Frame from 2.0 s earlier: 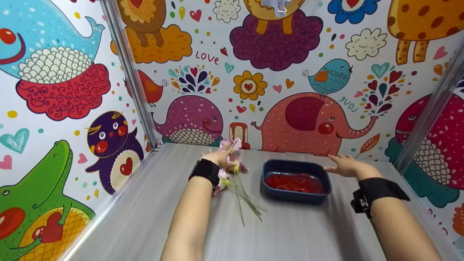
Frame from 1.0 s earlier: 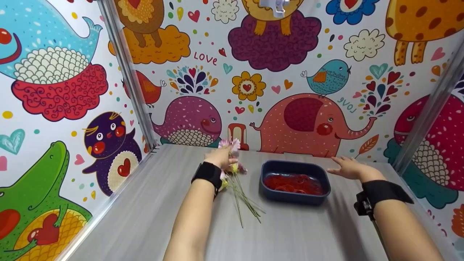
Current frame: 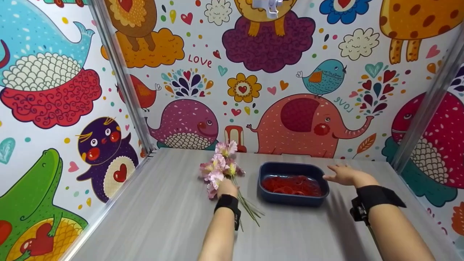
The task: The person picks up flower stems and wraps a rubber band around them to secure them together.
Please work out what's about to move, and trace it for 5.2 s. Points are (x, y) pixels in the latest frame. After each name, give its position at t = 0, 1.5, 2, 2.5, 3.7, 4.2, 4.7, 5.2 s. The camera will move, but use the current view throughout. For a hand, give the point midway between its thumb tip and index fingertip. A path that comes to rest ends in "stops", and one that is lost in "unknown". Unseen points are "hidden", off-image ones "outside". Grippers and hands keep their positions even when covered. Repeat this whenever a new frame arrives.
bunch of pink flowers: (228, 178) hidden (225, 147) (248, 138) (260, 141) (259, 140) (255, 142) (254, 144)
right hand: (324, 176) (326, 178) (324, 163) (293, 157) (269, 179) (275, 173) (280, 174) (279, 175)

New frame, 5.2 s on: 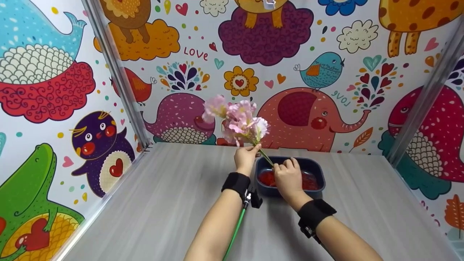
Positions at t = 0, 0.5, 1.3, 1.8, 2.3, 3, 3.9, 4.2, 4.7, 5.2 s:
bunch of pink flowers: (251, 138) (248, 141) (245, 139) (236, 140) (237, 142) stops
red rubber band: hidden hidden hidden hidden hidden hidden (312, 166) (314, 158) (304, 166) (295, 189)
left hand: (260, 149) (258, 153) (254, 148) (246, 150) (246, 152) (247, 154) stops
right hand: (276, 169) (276, 171) (286, 154) (320, 157) (305, 180) (304, 187) (315, 169) (318, 162) (308, 171) (297, 195)

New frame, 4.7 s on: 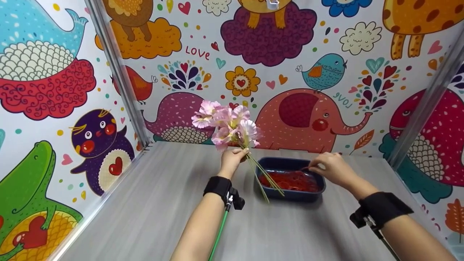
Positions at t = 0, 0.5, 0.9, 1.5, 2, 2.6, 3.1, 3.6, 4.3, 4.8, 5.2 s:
bunch of pink flowers: (239, 142) (240, 143) (243, 144) (253, 148) (263, 152) (263, 150) (260, 146) (257, 147) (268, 148) (272, 150) (268, 153)
red rubber band: (305, 168) (296, 191) (284, 191) (271, 173) (272, 163) (284, 161) (279, 161) (267, 171) (280, 159) (297, 160) (290, 163)
left hand: (248, 154) (249, 155) (251, 155) (260, 160) (268, 165) (271, 160) (269, 150) (267, 150) (276, 157) (282, 161) (279, 159)
right hand: (308, 173) (298, 197) (287, 196) (277, 178) (273, 166) (294, 161) (288, 174) (267, 184) (286, 163) (313, 151) (300, 166)

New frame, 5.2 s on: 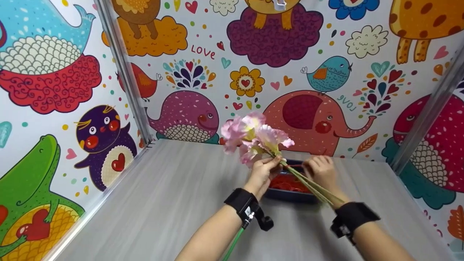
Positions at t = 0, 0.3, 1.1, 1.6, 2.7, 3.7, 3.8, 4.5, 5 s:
bunch of pink flowers: (271, 153) (269, 151) (270, 153) (279, 158) (257, 152) (258, 154) (258, 154) stops
red rubber band: (293, 165) (282, 167) (283, 165) (301, 168) (270, 168) (271, 164) (271, 164) (274, 166) (276, 169)
left hand: (282, 160) (279, 157) (281, 163) (288, 167) (266, 156) (267, 160) (268, 160) (268, 162) (270, 165)
right hand: (303, 167) (284, 178) (290, 169) (313, 160) (270, 182) (295, 187) (296, 188) (308, 192) (318, 192)

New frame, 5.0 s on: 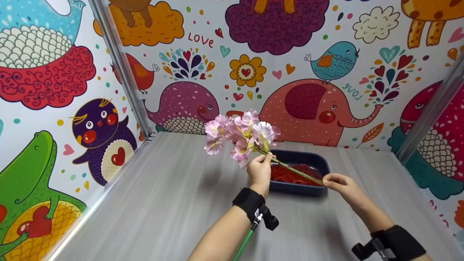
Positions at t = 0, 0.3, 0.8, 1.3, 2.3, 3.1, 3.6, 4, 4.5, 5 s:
bunch of pink flowers: (261, 150) (260, 150) (262, 150) (268, 150) (285, 158) (276, 152) (252, 150) (240, 155) (238, 170) (242, 175)
red rubber band: (278, 162) (278, 162) (279, 162) (282, 163) (292, 172) (282, 165) (257, 165) (243, 171) (240, 187) (244, 192)
left hand: (272, 158) (272, 158) (271, 158) (277, 159) (287, 172) (280, 163) (255, 161) (241, 167) (240, 180) (243, 185)
right hand: (322, 185) (324, 186) (324, 186) (316, 187) (297, 178) (295, 167) (336, 152) (354, 158) (359, 166) (360, 169)

